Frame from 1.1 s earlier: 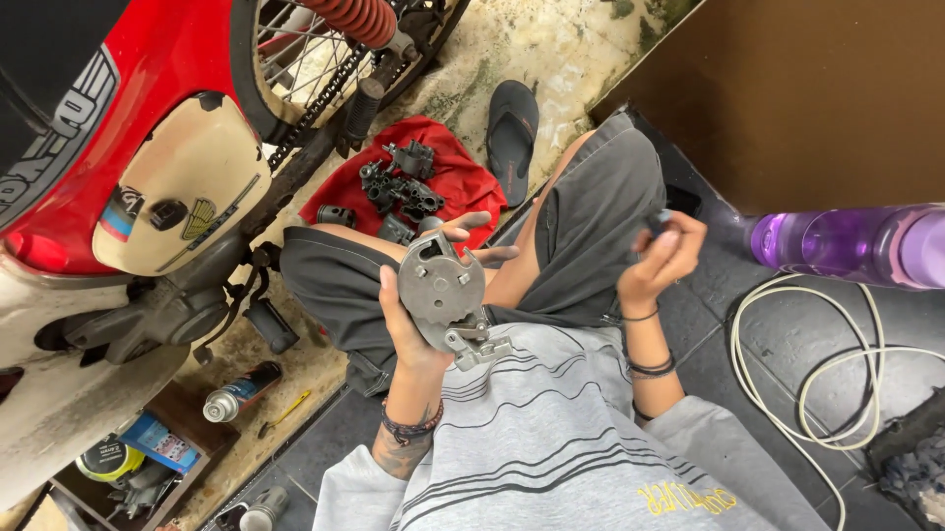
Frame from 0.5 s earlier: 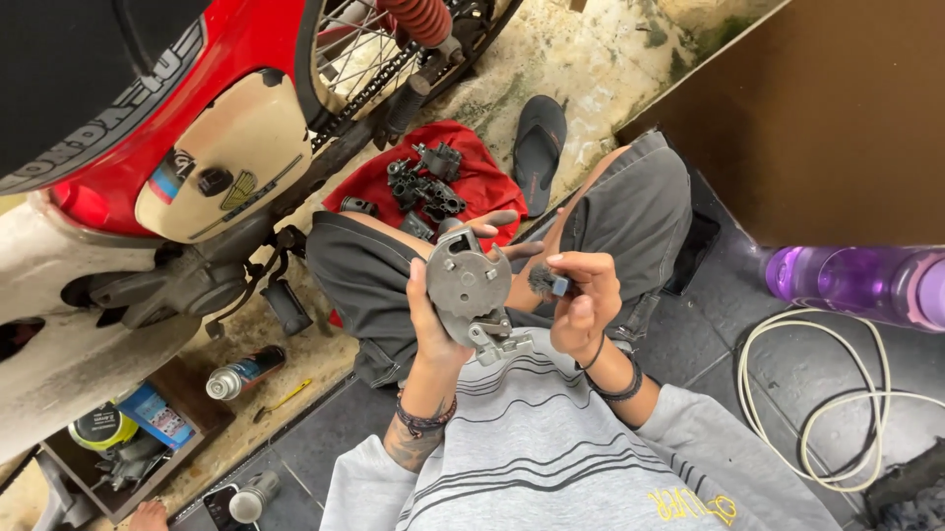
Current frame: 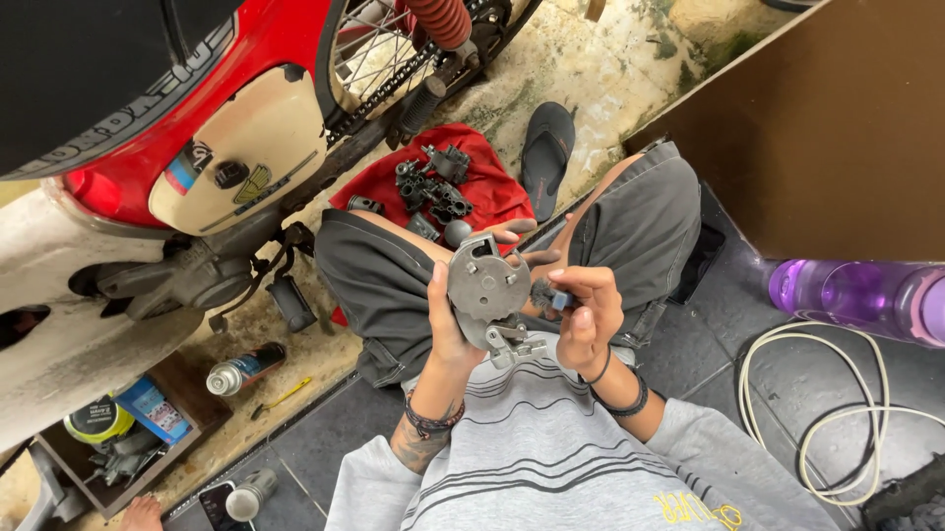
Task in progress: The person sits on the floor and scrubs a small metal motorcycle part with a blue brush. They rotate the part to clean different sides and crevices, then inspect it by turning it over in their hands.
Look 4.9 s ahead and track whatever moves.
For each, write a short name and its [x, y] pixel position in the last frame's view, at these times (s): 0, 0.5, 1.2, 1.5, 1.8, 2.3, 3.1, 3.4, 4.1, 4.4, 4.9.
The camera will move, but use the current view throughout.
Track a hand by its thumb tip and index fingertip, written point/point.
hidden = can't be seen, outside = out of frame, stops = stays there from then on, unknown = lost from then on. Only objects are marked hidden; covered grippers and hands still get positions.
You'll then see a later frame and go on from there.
round grey metal motorcycle part: [490, 295] [504, 294] [513, 296] [522, 300] [518, 308] [513, 305] [514, 293] [508, 291] [531, 306] [499, 283] [501, 294]
blue brush: [558, 298] [565, 292] [606, 277] [625, 267] [631, 235] [680, 214] [591, 305] [615, 310] [608, 320] [633, 317] [642, 328]
left hand: [434, 263]/[513, 244] [458, 284]/[530, 244] [510, 334]/[525, 241] [484, 317]/[529, 241] [480, 313]/[522, 242] [473, 313]/[518, 246] [440, 263]/[532, 232] [439, 260]/[535, 232] [463, 264]/[548, 244] [439, 249]/[529, 231] [445, 260]/[537, 239]
right hand: [591, 303]/[559, 270] [589, 317]/[563, 270] [620, 274]/[618, 269] [540, 332]/[571, 284] [540, 302]/[579, 259] [583, 266]/[627, 230] [638, 325]/[536, 243] [683, 314]/[554, 240] [674, 315]/[546, 254] [702, 294]/[571, 263] [717, 317]/[580, 311]

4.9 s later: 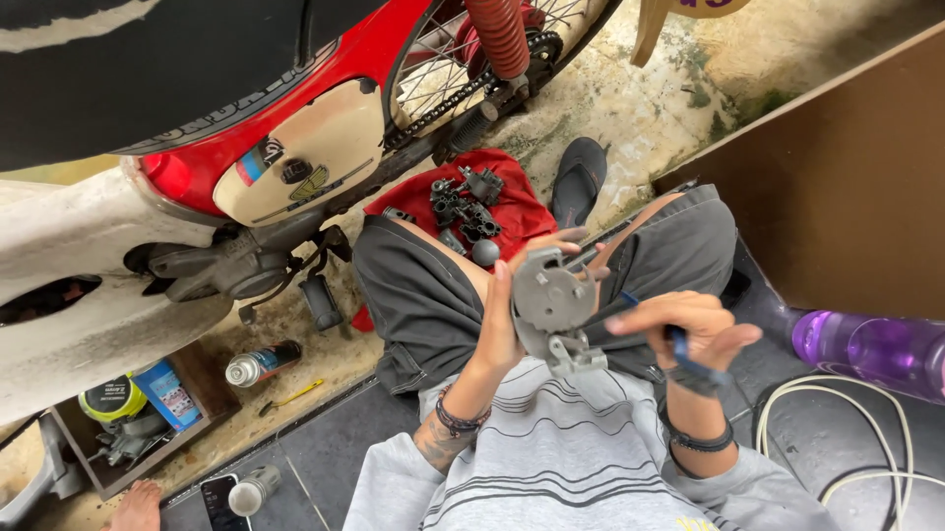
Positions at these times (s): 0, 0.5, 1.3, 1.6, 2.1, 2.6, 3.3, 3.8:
round grey metal motorcycle part: [554, 302] [575, 313] [582, 307] [551, 281] [567, 301] stops
blue brush: [682, 351] [648, 348] [655, 341] [677, 345] [715, 271] [698, 270] [694, 245] [634, 283]
left hand: [506, 264]/[591, 255] [518, 268]/[594, 262] [524, 261]/[594, 259] [515, 248]/[579, 234] [564, 360]/[564, 260] [581, 373]/[562, 265] [576, 356]/[557, 256] [609, 337]/[567, 278]
right hand: [761, 345]/[619, 331] [724, 357]/[594, 271] [731, 342]/[603, 258] [739, 329]/[604, 320] [700, 296]/[701, 259] [607, 344]/[642, 304] [617, 301]/[653, 264] [616, 329]/[617, 294]

